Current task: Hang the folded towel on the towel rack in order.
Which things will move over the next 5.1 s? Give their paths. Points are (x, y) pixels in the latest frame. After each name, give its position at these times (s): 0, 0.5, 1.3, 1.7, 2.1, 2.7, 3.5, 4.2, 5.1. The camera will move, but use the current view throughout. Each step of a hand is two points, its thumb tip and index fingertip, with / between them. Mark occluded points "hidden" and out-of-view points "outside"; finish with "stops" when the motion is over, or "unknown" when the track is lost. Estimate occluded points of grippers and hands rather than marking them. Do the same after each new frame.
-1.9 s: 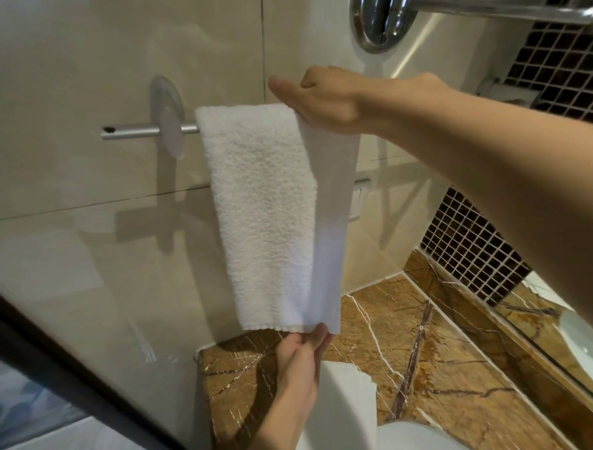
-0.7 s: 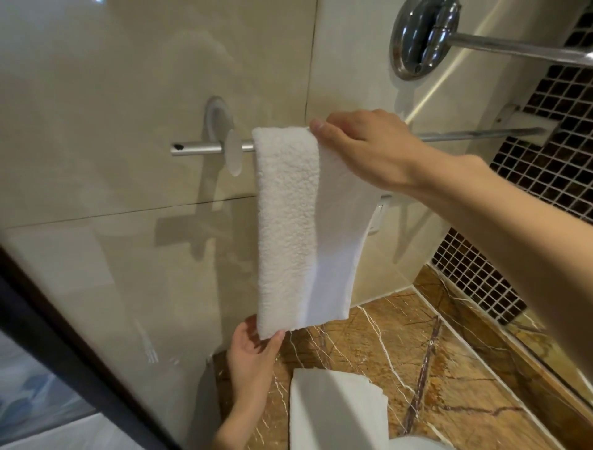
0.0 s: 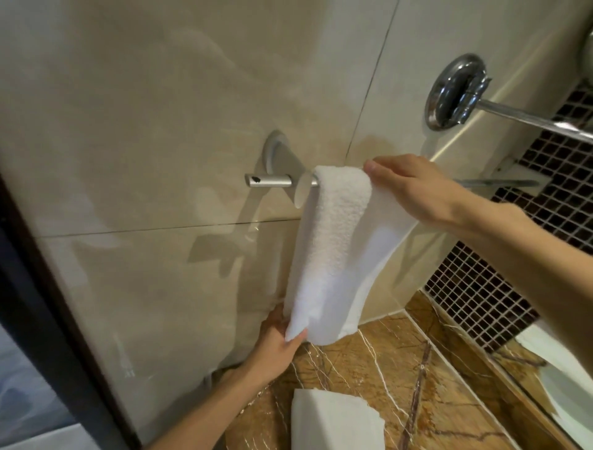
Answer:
white folded towel: (341, 251) (340, 256) (338, 253) (336, 256) (335, 257) (337, 256) (383, 254) (436, 243) (457, 241)
left hand: (305, 325)/(295, 299) (302, 344)/(294, 341) (291, 350)/(290, 357) (288, 343)/(287, 346) (294, 347)/(275, 329) (287, 343)/(289, 341) (326, 333)/(326, 336) (380, 309)/(381, 310) (401, 302)/(401, 302)
right hand: (361, 161)/(375, 189) (346, 147)/(348, 175) (346, 169)/(341, 171) (345, 180)/(347, 166) (345, 180)/(346, 168) (348, 179)/(343, 165) (407, 183)/(402, 172) (476, 183)/(467, 174) (503, 184)/(496, 177)

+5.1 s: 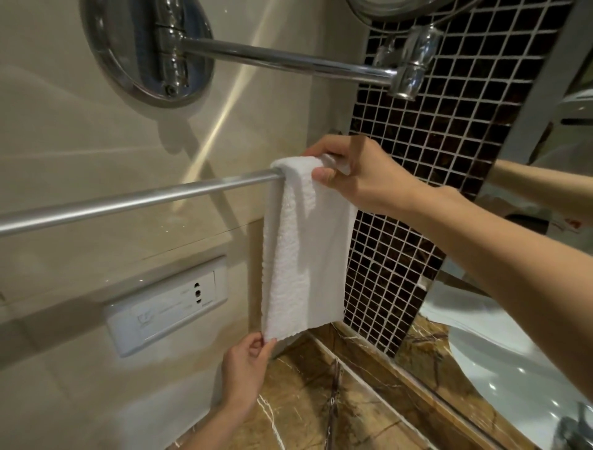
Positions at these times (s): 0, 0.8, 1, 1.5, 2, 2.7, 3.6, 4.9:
white folded towel: (306, 249) (311, 271) stops
white folded towel: outside outside outside outside outside outside outside (169, 408)
left hand: (275, 341)/(274, 343) (221, 389)/(218, 380) (193, 439)/(191, 429) outside outside unknown
right hand: (311, 168)/(305, 160) (314, 275)/(315, 224) (306, 373)/(307, 305) outside outside outside unknown

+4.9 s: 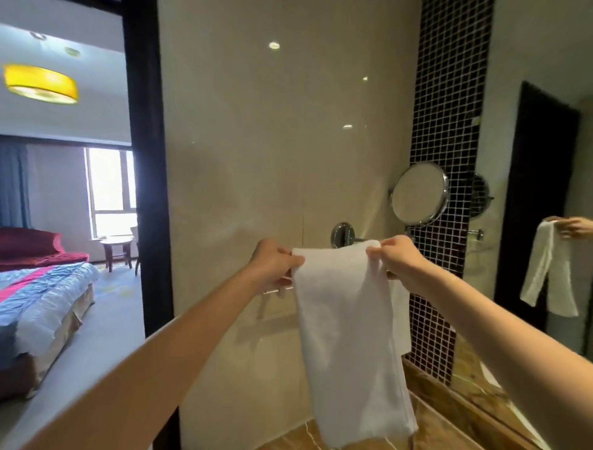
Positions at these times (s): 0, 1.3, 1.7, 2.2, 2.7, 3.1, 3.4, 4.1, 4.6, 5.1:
white folded towel: (350, 334) (321, 256) (325, 294) (320, 309) (321, 328) (315, 324) (317, 328) (317, 325) (315, 329) (314, 324)
left hand: (302, 261)/(298, 263) (292, 196)/(288, 198) (292, 234)/(289, 235) (293, 263)/(289, 264) (288, 281)/(286, 281) (296, 276)/(291, 270) (305, 278)/(299, 284) (307, 329)/(306, 326) (305, 385)/(291, 376) (304, 401)/(300, 404)
right hand: (369, 255)/(369, 263) (338, 196)/(339, 198) (334, 234)/(333, 236) (334, 256)/(335, 258) (334, 272)/(335, 273) (328, 268)/(325, 270) (308, 280)/(307, 284) (307, 280)/(301, 275) stops

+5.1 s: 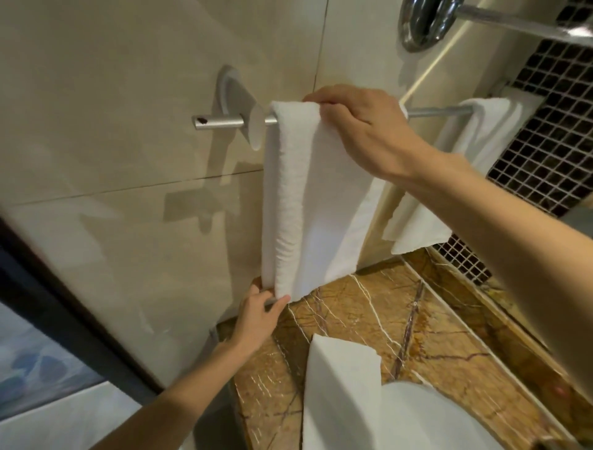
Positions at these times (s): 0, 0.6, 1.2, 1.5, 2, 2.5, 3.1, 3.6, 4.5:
left hand: (286, 299)/(280, 298) (279, 303)/(280, 311) (279, 306)/(264, 295) (287, 308)/(278, 294) (284, 308)/(283, 303) (338, 304)/(321, 294) (360, 274)/(357, 276) (344, 282)/(354, 279) (336, 283)/(322, 281)
right hand: (327, 100)/(300, 101) (335, 103)/(319, 94) (336, 112)/(323, 97) (336, 111)/(323, 96) (336, 107)/(321, 94) (332, 107)/(319, 98) (331, 104)/(336, 117) (330, 103)/(326, 109) (331, 101)/(320, 106)

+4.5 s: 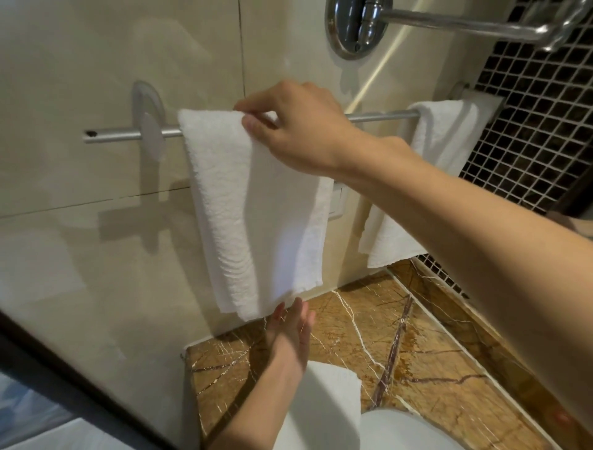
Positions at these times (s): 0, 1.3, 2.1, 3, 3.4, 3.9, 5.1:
white folded towel: (261, 213) (266, 216) (265, 217) (266, 216) (285, 215) (331, 204) (349, 214)
left hand: (302, 301)/(290, 299) (242, 328)/(242, 330) (242, 324)/(236, 327) (244, 316)/(235, 320) (259, 315)/(249, 317) (298, 301)/(289, 303) (295, 308)/(292, 294)
right hand: (244, 109)/(243, 116) (229, 98)/(230, 107) (231, 106)/(235, 114) (234, 107)/(244, 118) (263, 110)/(273, 121) (331, 108)/(335, 122) (358, 170)/(357, 119)

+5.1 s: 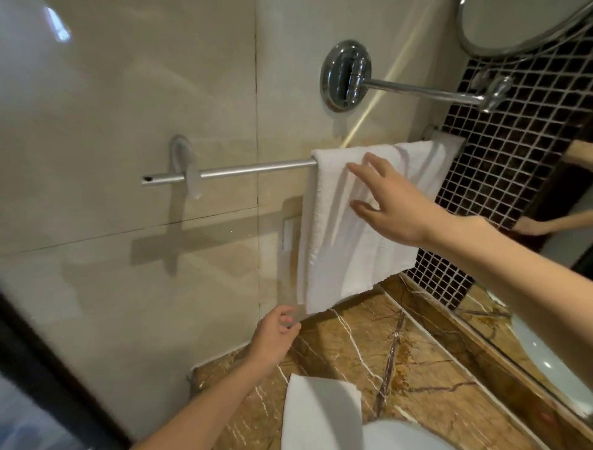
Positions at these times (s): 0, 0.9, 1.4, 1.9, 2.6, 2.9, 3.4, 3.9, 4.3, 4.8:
white folded towel: (322, 420) (322, 420) (322, 420) outside outside outside outside (281, 437) (301, 337) (322, 113)
left hand: (298, 323)/(295, 310) outside outside outside outside outside outside outside unknown
right hand: (351, 201)/(348, 160) outside outside outside outside outside outside outside unknown

